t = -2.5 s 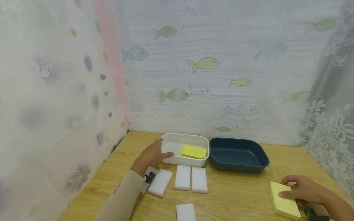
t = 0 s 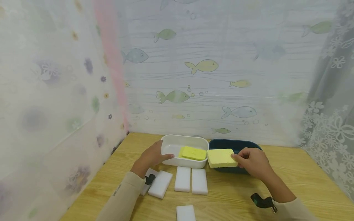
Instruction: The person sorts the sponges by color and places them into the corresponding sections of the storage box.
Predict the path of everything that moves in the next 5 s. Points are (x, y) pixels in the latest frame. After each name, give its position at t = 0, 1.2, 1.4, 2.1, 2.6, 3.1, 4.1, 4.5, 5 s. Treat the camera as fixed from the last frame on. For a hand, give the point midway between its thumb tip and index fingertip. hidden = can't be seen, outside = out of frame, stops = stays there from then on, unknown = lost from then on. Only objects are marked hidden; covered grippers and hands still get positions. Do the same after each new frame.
yellow sponge: (222, 158) (193, 144) (187, 144) (175, 145) (170, 147) (173, 149) stops
right hand: (232, 159) (205, 146) (198, 144) (181, 141) (177, 141) (182, 140) (242, 143) (249, 152) (250, 154)

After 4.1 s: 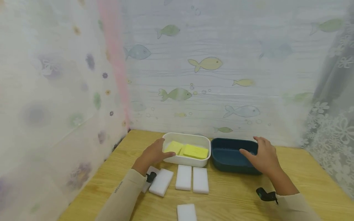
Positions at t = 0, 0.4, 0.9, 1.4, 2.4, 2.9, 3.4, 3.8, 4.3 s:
white sponge: (200, 180) (200, 180) (200, 180) (200, 180) (200, 180) (201, 180) (201, 182) (204, 181) (213, 175)
left hand: (168, 146) (168, 145) (168, 144) (180, 148) (198, 178) (197, 180) (198, 181) (202, 179) (210, 174)
right hand: (244, 143) (252, 151) stops

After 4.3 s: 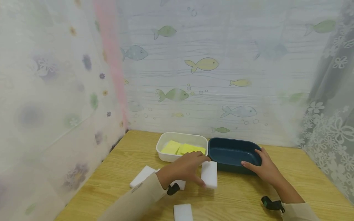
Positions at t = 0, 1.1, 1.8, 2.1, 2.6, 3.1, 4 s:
white sponge: (209, 174) (220, 152) (221, 149) (221, 150) (220, 152) (218, 155) (218, 155)
left hand: (207, 174) (217, 152) (218, 149) (218, 150) (218, 151) (217, 150) (203, 157)

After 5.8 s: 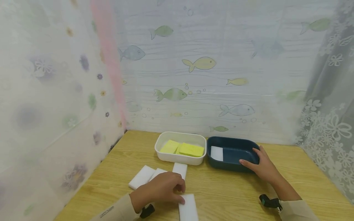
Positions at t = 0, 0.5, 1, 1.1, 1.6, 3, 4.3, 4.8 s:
white sponge: (189, 208) (190, 207) (191, 206) (191, 205) (192, 207) (208, 175) (218, 150) (219, 148)
left hand: (182, 198) (187, 195) (191, 196) (191, 198) (190, 202) (206, 173) (215, 148) (216, 147)

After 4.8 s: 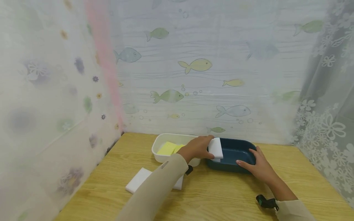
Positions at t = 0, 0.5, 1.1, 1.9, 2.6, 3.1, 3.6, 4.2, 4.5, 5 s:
left hand: (213, 148) (214, 149) (215, 148) (214, 147) (205, 143) (193, 147) (179, 157) (176, 173) (176, 177) (180, 179)

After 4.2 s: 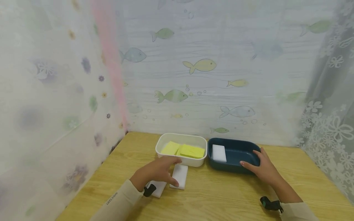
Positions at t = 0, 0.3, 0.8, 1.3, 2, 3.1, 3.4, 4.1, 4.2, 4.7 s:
white sponge: (180, 177) (180, 177) (185, 181) (186, 181) (189, 181) (205, 169) (209, 164) (217, 152) (217, 151) (218, 148)
left hand: (179, 173) (179, 176) (183, 178) (181, 179) (185, 179) (200, 167) (204, 164) (212, 153) (213, 152) (214, 149)

